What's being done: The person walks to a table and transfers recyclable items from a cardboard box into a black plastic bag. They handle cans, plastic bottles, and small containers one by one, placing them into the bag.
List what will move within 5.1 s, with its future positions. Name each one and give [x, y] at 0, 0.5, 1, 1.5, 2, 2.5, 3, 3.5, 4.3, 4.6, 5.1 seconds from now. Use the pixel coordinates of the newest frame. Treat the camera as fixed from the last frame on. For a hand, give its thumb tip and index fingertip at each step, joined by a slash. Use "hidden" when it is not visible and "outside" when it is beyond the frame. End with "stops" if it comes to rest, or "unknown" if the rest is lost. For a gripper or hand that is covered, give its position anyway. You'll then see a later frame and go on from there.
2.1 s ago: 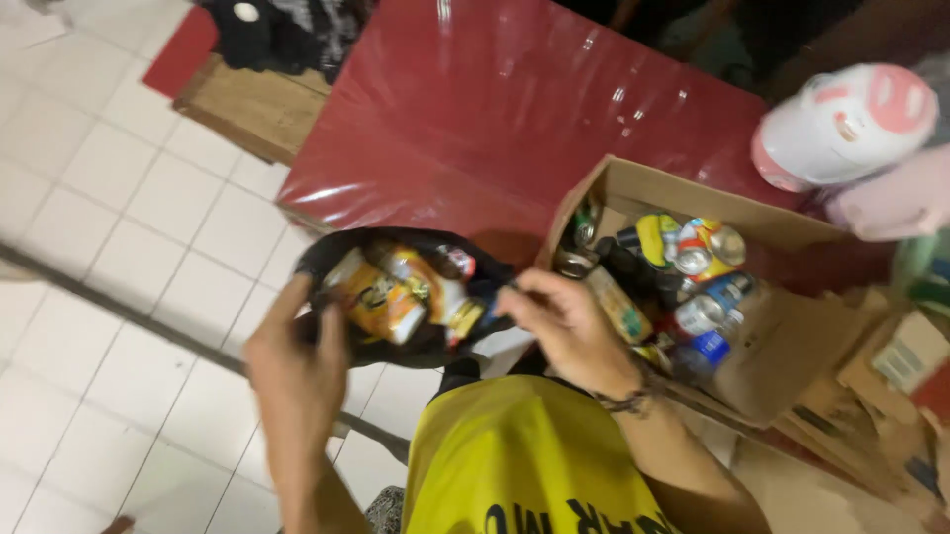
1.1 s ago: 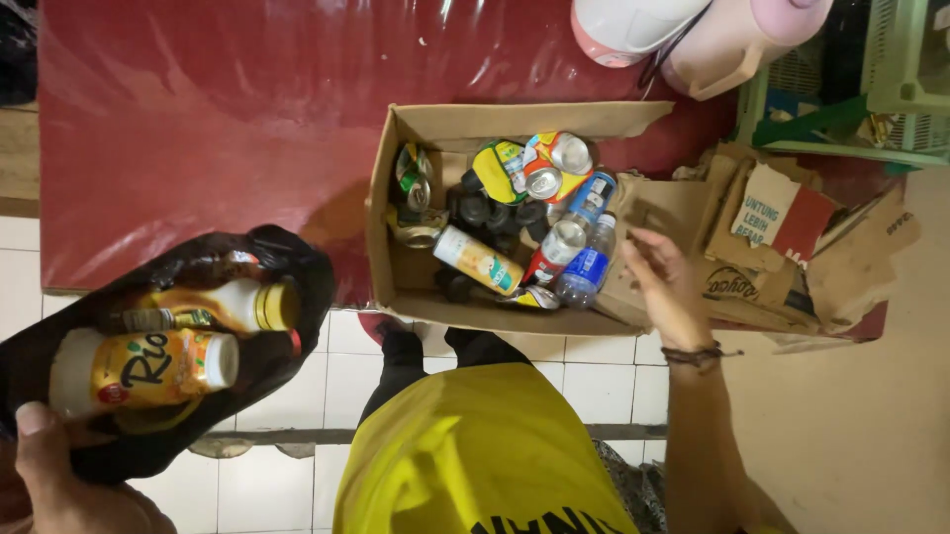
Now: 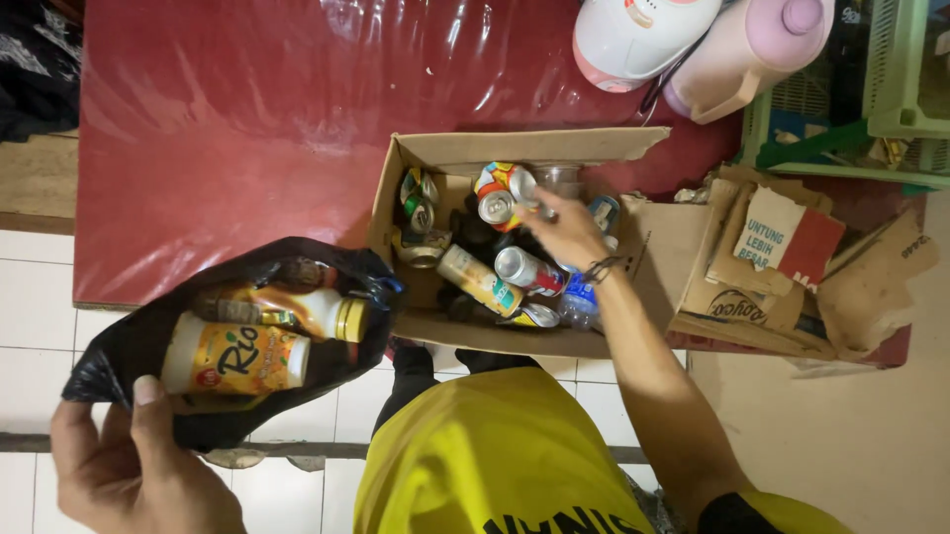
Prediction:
black plastic bag: [237, 344] [226, 355] [231, 350] [230, 353] [241, 350] [243, 383] [232, 386] [224, 393] [195, 397] [228, 389] [231, 372]
clear plastic cup: [560, 184] [556, 197] [558, 207] [566, 223] [586, 218] [352, 398] [333, 408] [331, 384] [307, 385] [287, 398] [296, 393]
clear plastic cup: hidden hidden hidden hidden hidden [527, 215] [527, 215] [527, 215] [527, 215] [527, 215] [557, 200]
crushed orange and yellow can: [503, 194] [464, 197] stops
left hand: [147, 384]/[119, 362] [145, 383]/[119, 359] [141, 382]/[120, 357] [140, 381]/[115, 357] [141, 375]/[120, 344] [144, 376]/[159, 339] [160, 385]/[181, 346] [155, 388]/[187, 361] [163, 386]/[186, 361] [141, 397]/[142, 355] [120, 399]/[126, 354]
right hand: [517, 216]/[530, 190] [561, 198]/[594, 163] [541, 211]/[579, 196] [553, 245]/[584, 212] [580, 244]/[617, 210] [392, 435]/[368, 320] [345, 452]/[318, 337] [332, 425]/[313, 328] [310, 439]/[319, 342] [307, 444]/[318, 350] [546, 231]/[578, 169]

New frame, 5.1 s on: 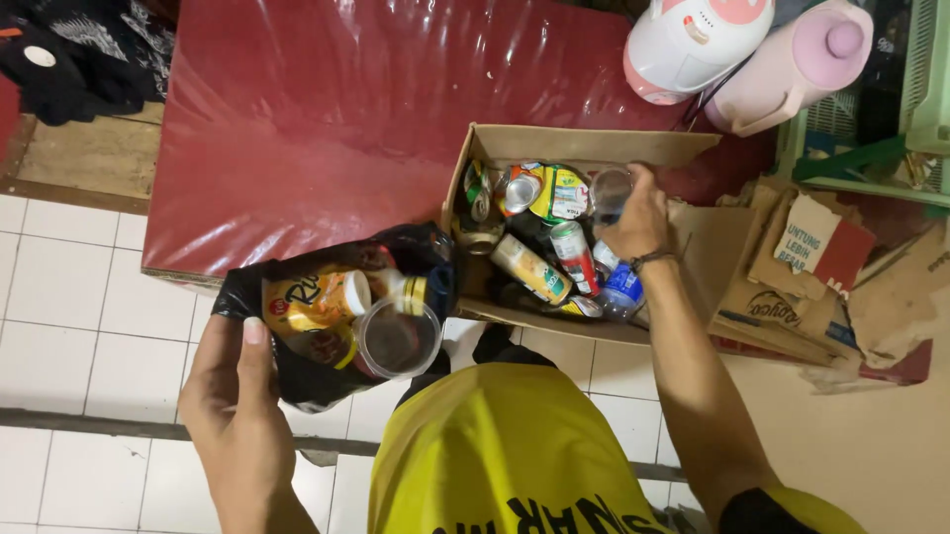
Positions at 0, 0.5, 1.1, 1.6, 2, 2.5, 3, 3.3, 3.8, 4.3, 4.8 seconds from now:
black plastic bag: [338, 314] [329, 304] [344, 310] [337, 306] [317, 290] [308, 303] [327, 288] [339, 302] [345, 308] [307, 311] [276, 327]
clear plastic cup: [398, 337] [386, 323] [384, 316] [383, 311] [382, 306] [368, 315] [383, 307] [396, 320] [411, 353] hidden hidden
clear plastic cup: [612, 194] [617, 194] [413, 326] [401, 314] [384, 303] [377, 307] [393, 299] [400, 313] [412, 349] hidden hidden
clear plastic bottle with blue label: [623, 289] [623, 289] [623, 289] [623, 289] [623, 289] [629, 278] [626, 278] [674, 243] [529, 301] [398, 352] [362, 383]
left hand: [254, 325]/[250, 290] [244, 323]/[240, 286] [300, 307]/[303, 280] [276, 312]/[270, 279] [239, 315]/[242, 284] [215, 314]/[223, 290] [233, 305]/[244, 279] [245, 303]/[234, 286] [292, 279]/[302, 292] [287, 296]/[290, 323] [282, 322]/[251, 322]
right hand: [595, 225]/[632, 168] [612, 191]/[626, 175] [441, 366]/[434, 349] [407, 383]/[371, 324] [664, 228]/[692, 210] [630, 266]/[663, 239] [618, 274]/[658, 256] [652, 252]/[714, 225] [516, 357]/[548, 237] [406, 408]/[396, 309] [382, 430]/[342, 348]

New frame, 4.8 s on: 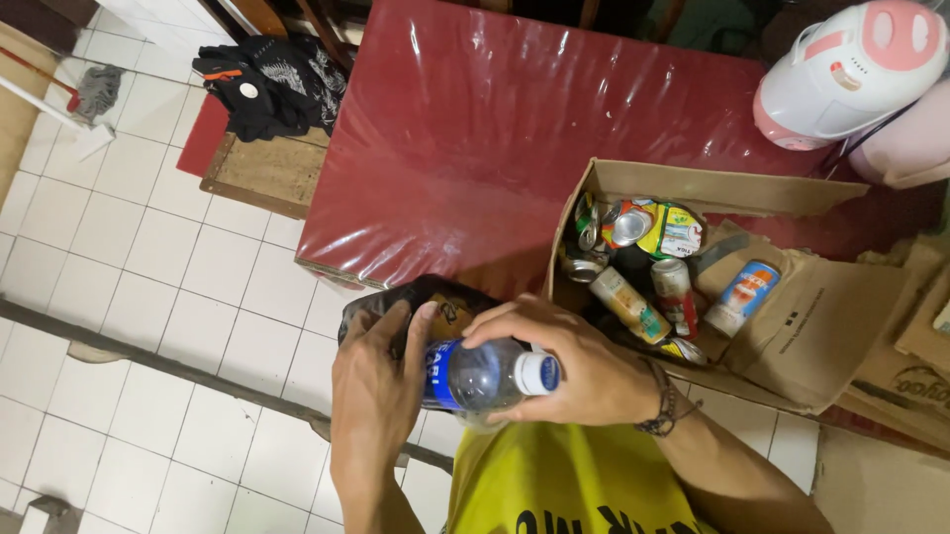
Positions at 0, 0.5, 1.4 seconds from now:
black plastic bag: [419, 314] [398, 313] [385, 318]
clear plastic bottle with blue label: [482, 374] [448, 345] [334, 346]
left hand: [427, 309]/[397, 308] [418, 307]/[379, 299] [367, 357]/[342, 354]
right hand: [496, 418]/[475, 338] [460, 398]/[468, 282] [472, 304]/[473, 328]

